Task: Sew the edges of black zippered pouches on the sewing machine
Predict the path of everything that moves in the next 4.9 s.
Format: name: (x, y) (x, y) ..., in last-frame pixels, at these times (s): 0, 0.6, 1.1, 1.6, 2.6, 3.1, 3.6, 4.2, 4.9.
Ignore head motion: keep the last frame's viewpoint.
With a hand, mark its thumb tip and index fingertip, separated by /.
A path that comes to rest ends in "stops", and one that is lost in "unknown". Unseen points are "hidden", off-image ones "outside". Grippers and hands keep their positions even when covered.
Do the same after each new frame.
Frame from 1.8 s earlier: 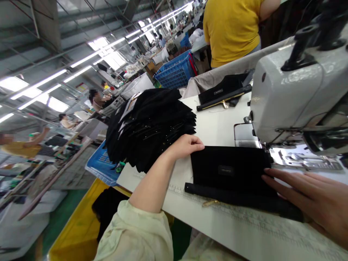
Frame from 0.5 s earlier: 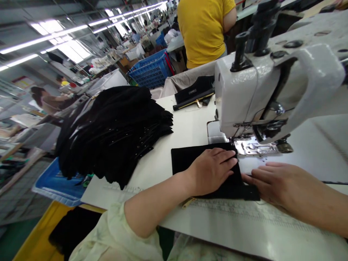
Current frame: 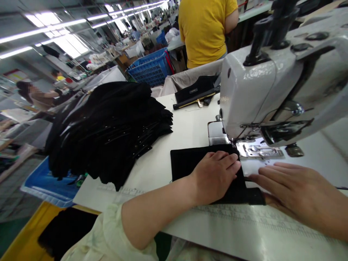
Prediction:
black zippered pouch: (210, 176) (209, 171) (207, 169) (206, 164) (204, 148) stops
left hand: (238, 175)/(238, 165) (235, 172)/(238, 165) (235, 178)/(241, 172) (233, 175)/(239, 169) (232, 159)/(234, 156) (234, 164)/(230, 161) (229, 158)/(230, 157) (232, 170)/(235, 165) (232, 169)/(235, 164)
right hand: (263, 185)/(250, 183) (264, 194)/(245, 183) (262, 200)/(260, 207) (257, 189)/(249, 191) (246, 168)/(245, 167) unknown

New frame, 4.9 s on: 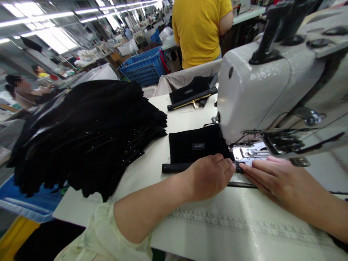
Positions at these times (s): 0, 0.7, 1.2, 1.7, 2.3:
left hand: (229, 175)/(232, 168) (229, 168)/(230, 161) (224, 166)/(229, 161) stops
right hand: (251, 173)/(241, 169) (255, 169)/(239, 162) (259, 170)/(239, 161) unknown

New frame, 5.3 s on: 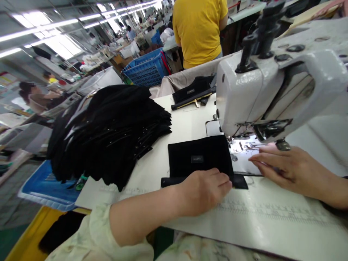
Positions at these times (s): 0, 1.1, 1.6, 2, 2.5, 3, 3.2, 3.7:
black zippered pouch: (200, 163) outside outside (206, 256) (205, 251) (166, 173) (186, 87) (194, 99)
left hand: (226, 188)/(227, 185) (184, 201)/(200, 177) (198, 224)/(211, 190) (198, 229)/(202, 201) (193, 218)/(197, 197) (149, 161)/(159, 142) (141, 84)/(144, 57) (195, 112)/(198, 107)
right hand: (256, 161)/(252, 165) (246, 254)/(224, 215) (223, 222)/(225, 211) (227, 207)/(230, 202) (225, 209)/(224, 205) (263, 208)/(254, 199) (283, 204)/(272, 197) (315, 197)/(301, 193)

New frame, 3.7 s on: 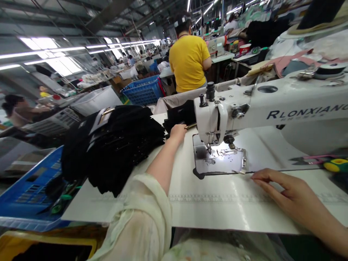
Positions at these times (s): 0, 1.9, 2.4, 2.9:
black zippered pouch: (182, 117) (180, 124) stops
pink-handled snips: (308, 159) (308, 159) (262, 155) (231, 153)
left hand: (183, 127)/(186, 124) (215, 163)/(219, 160) stops

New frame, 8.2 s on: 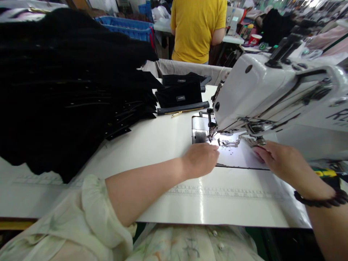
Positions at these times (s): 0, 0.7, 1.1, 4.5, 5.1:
pink-handled snips: (256, 145) (232, 142) (232, 138) (234, 140) (235, 141)
left hand: (215, 157)/(212, 160) (214, 157)/(214, 161) (215, 156)/(214, 160) (217, 158)/(217, 155) (218, 159)/(218, 155)
right hand: (255, 150)/(263, 157) (232, 144)/(233, 148) (232, 142)/(229, 141) (223, 142)/(227, 146) unknown

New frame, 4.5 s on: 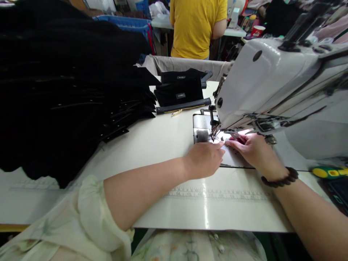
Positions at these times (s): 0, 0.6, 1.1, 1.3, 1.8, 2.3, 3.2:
pink-handled snips: (239, 138) (239, 139) (239, 140) (240, 140) (241, 142) (241, 144) (239, 152)
left hand: (221, 157)/(220, 154) (222, 158)/(222, 155) (218, 158)/(221, 157) (220, 158)/(221, 155) (222, 153)/(224, 147) (221, 153)/(222, 151) (218, 154)/(220, 157)

